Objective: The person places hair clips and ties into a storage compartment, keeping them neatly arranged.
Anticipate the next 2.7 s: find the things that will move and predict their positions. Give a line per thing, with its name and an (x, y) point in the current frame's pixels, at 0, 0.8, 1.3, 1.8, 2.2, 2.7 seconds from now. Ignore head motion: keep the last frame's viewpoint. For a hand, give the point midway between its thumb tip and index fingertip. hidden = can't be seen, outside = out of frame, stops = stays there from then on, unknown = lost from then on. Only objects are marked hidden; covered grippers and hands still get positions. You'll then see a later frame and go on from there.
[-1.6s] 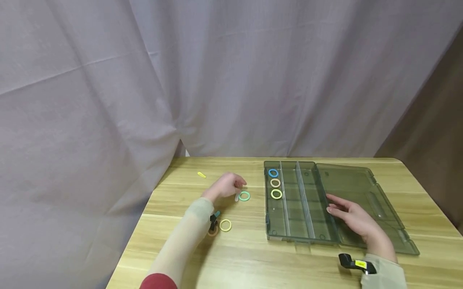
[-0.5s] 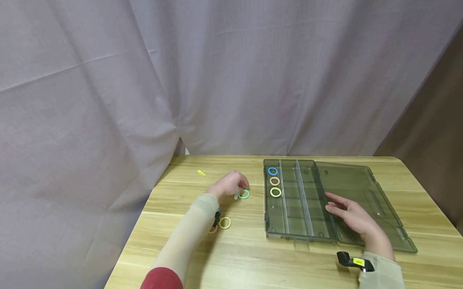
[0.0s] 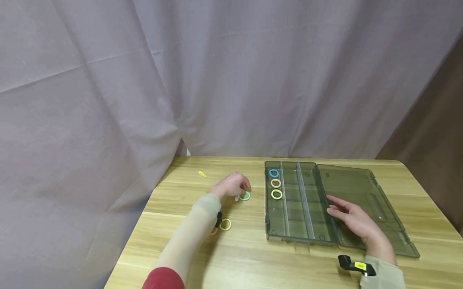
mint green hair tie: (245, 196) (245, 196) (248, 192) (259, 195) (269, 200) (275, 205)
left hand: (255, 191) (255, 191) (259, 188) (271, 190) (280, 195) (286, 199)

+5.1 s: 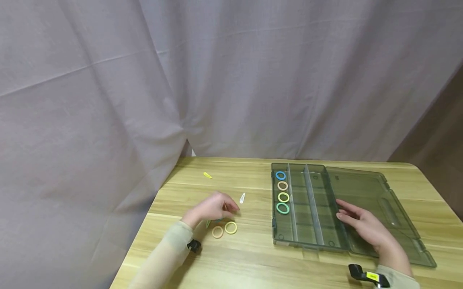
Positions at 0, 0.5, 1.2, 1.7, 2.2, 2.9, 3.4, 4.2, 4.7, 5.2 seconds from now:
yellow hair tie: (231, 227) (231, 227) (234, 224) (243, 207) (264, 205) (281, 215) (284, 217) stops
left hand: (244, 214) (246, 222) (248, 220) (257, 203) (276, 199) (292, 210) (297, 214) (294, 214) stops

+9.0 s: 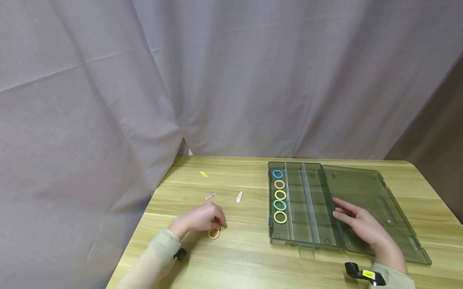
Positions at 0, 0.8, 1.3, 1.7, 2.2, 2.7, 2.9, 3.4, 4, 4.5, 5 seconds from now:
peach hair tie: (214, 233) (215, 231) (239, 216) (266, 219) (278, 223) (281, 225) (280, 225) (279, 231) stops
left hand: (230, 225) (228, 226) (251, 213) (278, 215) (290, 220) (292, 220) (292, 221) stops

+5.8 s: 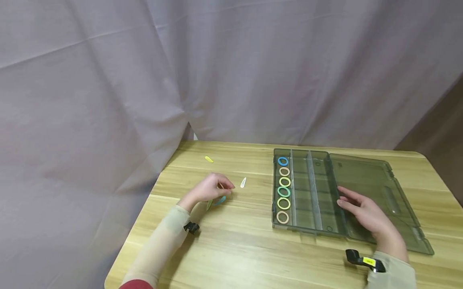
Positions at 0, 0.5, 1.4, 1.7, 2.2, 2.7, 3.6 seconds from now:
light green hair clip: (209, 205) (209, 205) (210, 201) (210, 202) (212, 200) (219, 190) (286, 171)
left hand: (240, 189) (224, 198) (221, 201) (220, 201) (221, 202) (229, 190) (292, 172)

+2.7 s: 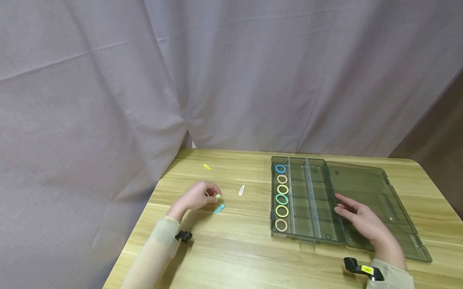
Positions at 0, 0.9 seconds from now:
light green hair clip: (217, 197) (284, 178)
left hand: (227, 197) (290, 179)

